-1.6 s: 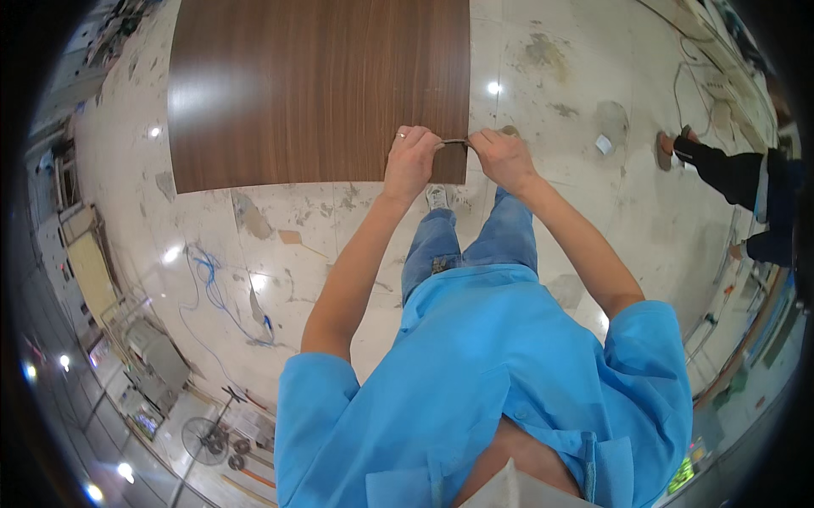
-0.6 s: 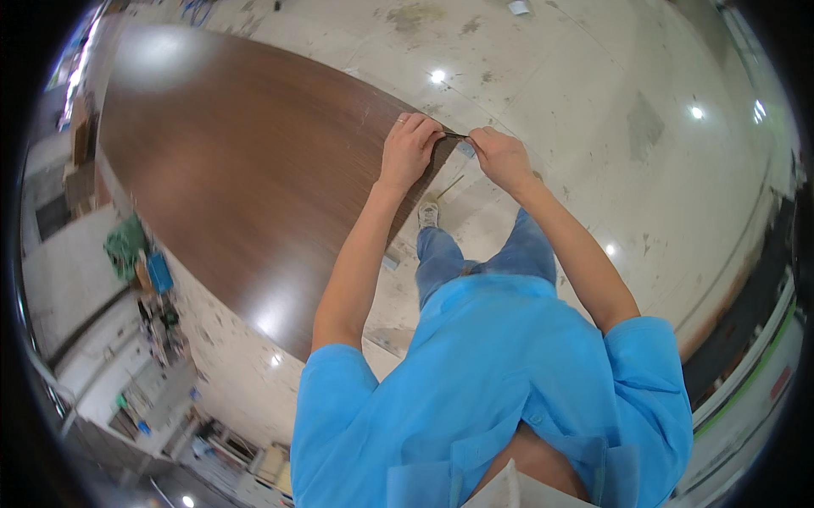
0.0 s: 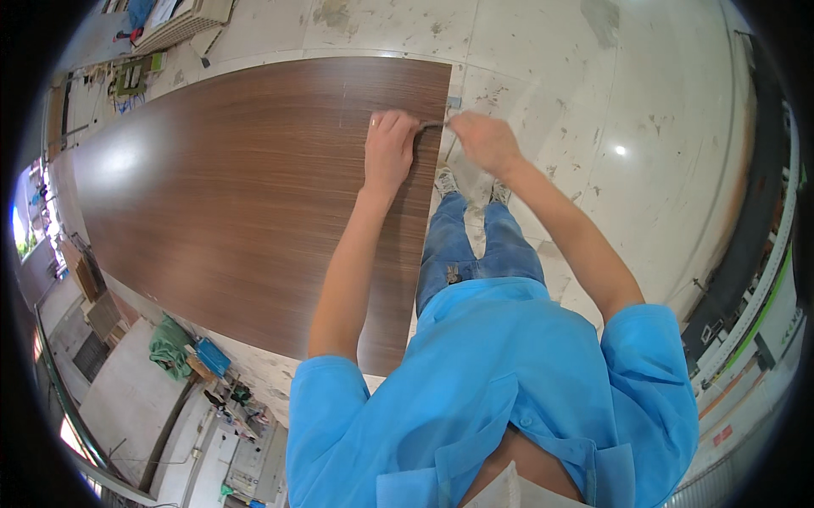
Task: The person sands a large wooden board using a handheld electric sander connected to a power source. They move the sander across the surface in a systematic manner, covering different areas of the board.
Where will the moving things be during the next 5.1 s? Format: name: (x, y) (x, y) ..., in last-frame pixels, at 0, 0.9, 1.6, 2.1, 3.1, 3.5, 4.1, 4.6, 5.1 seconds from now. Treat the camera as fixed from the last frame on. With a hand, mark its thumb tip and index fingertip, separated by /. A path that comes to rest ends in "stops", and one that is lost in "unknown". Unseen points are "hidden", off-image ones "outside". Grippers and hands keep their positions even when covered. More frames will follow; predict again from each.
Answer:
thin metal scraper blade: (434, 123) (410, 181) (406, 304) (402, 316) (394, 337) (399, 328) (419, 332) (413, 324) (407, 336)
left hand: (413, 127)/(414, 124) (392, 187)/(391, 186) (393, 308)/(393, 307) (384, 356)/(384, 356) (389, 335)/(391, 335) (395, 325)/(395, 328) (419, 332)/(420, 333) (403, 325)/(402, 324) (398, 334)/(399, 336)
right hand: (459, 130)/(457, 127) (432, 180)/(431, 179) (425, 303)/(422, 301) (411, 356)/(408, 354) (395, 340)/(398, 337) (395, 332)/(398, 331) (416, 336)/(419, 332) (424, 330)/(425, 326) (413, 344)/(414, 340)

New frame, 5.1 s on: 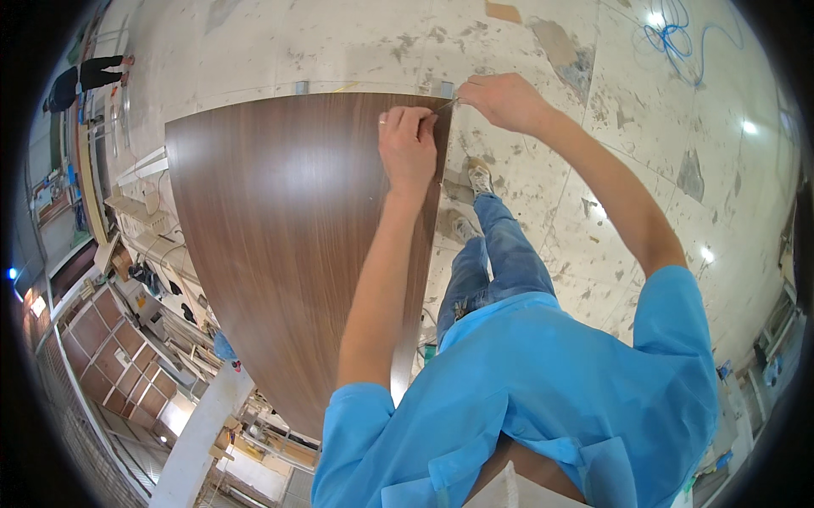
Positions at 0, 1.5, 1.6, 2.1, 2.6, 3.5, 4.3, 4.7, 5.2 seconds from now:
thin metal scraper blade: (445, 105) (419, 270) (415, 291) (403, 361) (404, 377) (396, 405) (396, 427) (395, 425) (394, 432)
left hand: (429, 118)/(427, 116) (406, 280)/(404, 278) (402, 300)/(401, 298) (393, 365)/(392, 366) (391, 382)/(390, 381) (391, 409)/(389, 409) (390, 429)/(389, 430) stops
right hand: (477, 99)/(468, 97) (443, 271)/(440, 267) (437, 292)/(435, 288) (421, 362)/(417, 359) (420, 377)/(418, 372) (409, 404)/(408, 403) (407, 427)/(406, 425) (405, 423)/(404, 421) (404, 431)/(402, 429)

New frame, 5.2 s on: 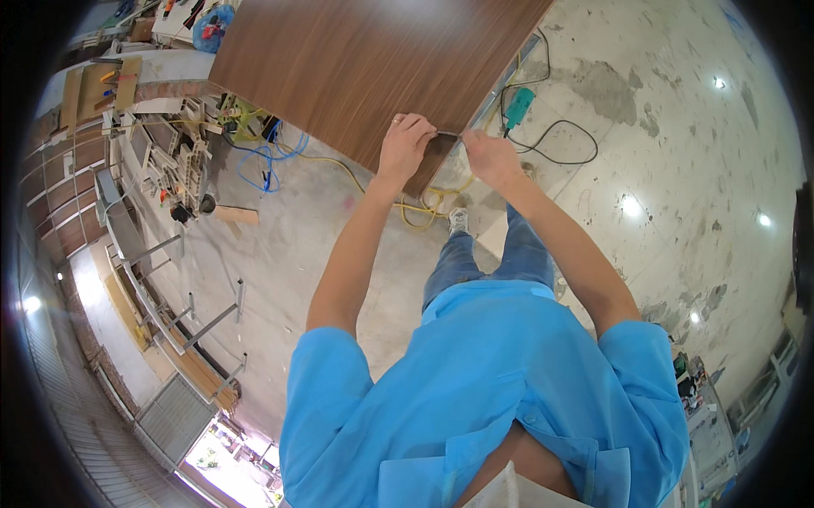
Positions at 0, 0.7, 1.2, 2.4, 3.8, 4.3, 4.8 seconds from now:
thin metal scraper blade: (448, 133) (405, 233) (454, 205) (299, 200) hidden hidden hidden
black and red battery pack: hidden hidden hidden hidden (149, 137) (217, 123) (203, 131)
cream rotary sander with yellow cord: hidden hidden hidden hidden (151, 127) (251, 108) (239, 114)
left hand: (432, 134)/(432, 131) (414, 244)/(418, 242) (430, 219)/(430, 224) (345, 269)/(348, 272) (238, 176)/(245, 179) (251, 120)/(250, 142) (233, 143)/(237, 144)
right hand: (470, 149)/(468, 140) (420, 246)/(424, 251) (457, 223)/(457, 233) (309, 208)/(318, 215) (132, 63)/(136, 64) (261, 108)/(254, 102) (236, 123)/(234, 113)

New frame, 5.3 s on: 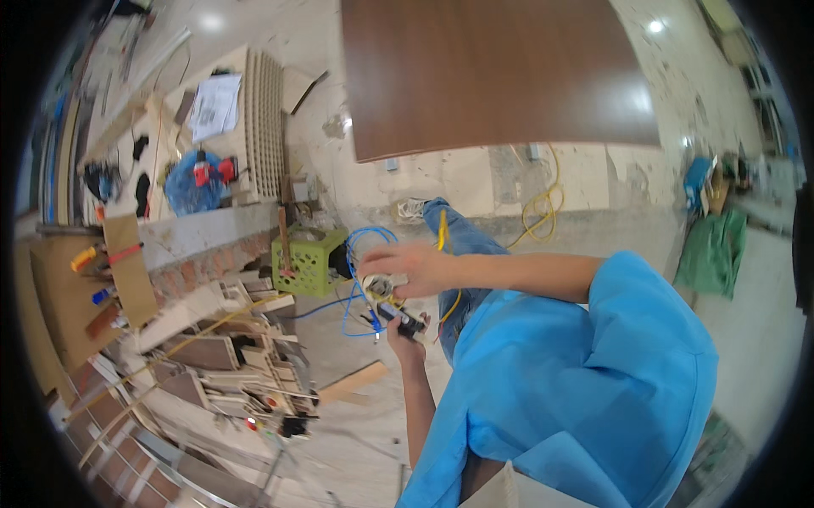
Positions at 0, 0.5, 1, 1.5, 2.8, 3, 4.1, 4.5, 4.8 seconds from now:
black and red battery pack: (402, 320) (487, 292) (698, 229) (645, 78) outside outside outside stops
cream rotary sander with yellow cord: (379, 287) (644, 271) (736, 264) (741, 192) hidden hidden hidden outside outside
left hand: (393, 319)/(398, 311) (458, 286)/(453, 275) (659, 234)/(644, 206) (628, 78)/(620, 82) outside outside outside outside outside
right hand: (392, 297)/(363, 276) (644, 290)/(654, 258) (754, 278)/(749, 250) (759, 201)/(751, 176) unknown

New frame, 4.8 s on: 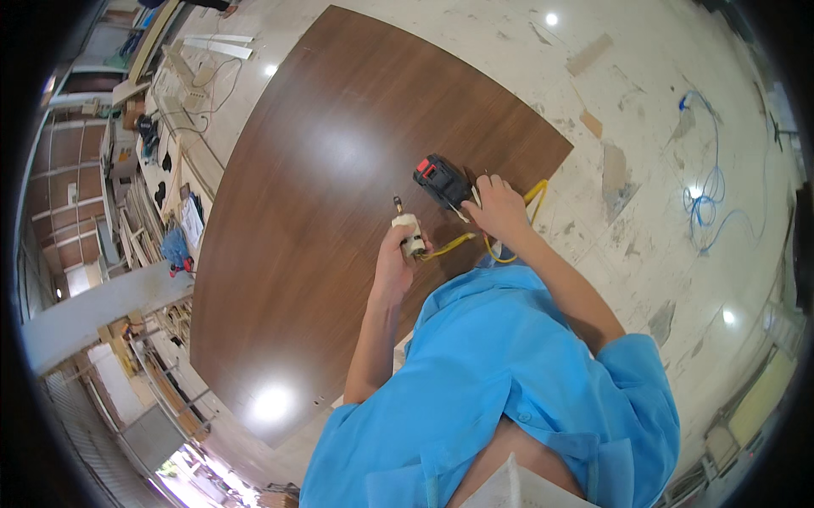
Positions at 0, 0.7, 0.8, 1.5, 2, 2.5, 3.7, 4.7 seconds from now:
cream rotary sander with yellow cord: (408, 235) (264, 276) (221, 290) (399, 160) (401, 163) (402, 163) (404, 162) (454, 175)
left hand: (406, 220)/(415, 223) (246, 280)/(271, 265) (210, 285)/(227, 267) (422, 160)/(410, 172) (424, 161)/(409, 172) (423, 164)/(405, 173) (424, 162)/(405, 172) (432, 144)/(451, 150)
right hand: (469, 205)/(481, 191) (507, 191)/(510, 196) (512, 192)/(515, 197) (483, 202)/(490, 203) (484, 202)/(490, 203) (477, 200)/(479, 196) (474, 208)/(473, 205) (472, 182)/(457, 152)

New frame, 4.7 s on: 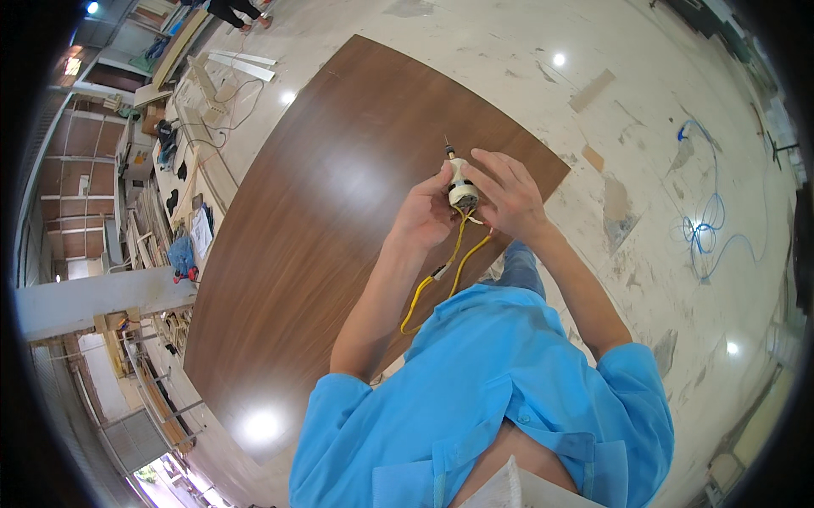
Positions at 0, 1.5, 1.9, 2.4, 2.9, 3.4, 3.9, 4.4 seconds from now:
black and red battery pack: hidden (441, 186) (419, 238) (401, 265) (398, 262) (395, 260) (386, 254) (375, 248)
cream rotary sander with yellow cord: (462, 189) (587, 157) (564, 146) (567, 153) (562, 163) (557, 152) (542, 139) (528, 132)
left hand: (443, 160)/(460, 167) (465, 191)/(413, 188) (439, 245)/(392, 245) (420, 259)/(381, 278) (418, 256)/(376, 275) (415, 254)/(375, 274) (406, 248)/(366, 268) (394, 243)/(355, 261)
right hand: (478, 197)/(465, 166) (568, 156)/(576, 149) (545, 151)/(550, 144) (547, 162)/(551, 154) (543, 176)/(547, 167) (538, 166)/(542, 158) (524, 153)/(529, 145) (510, 143)/(513, 135)

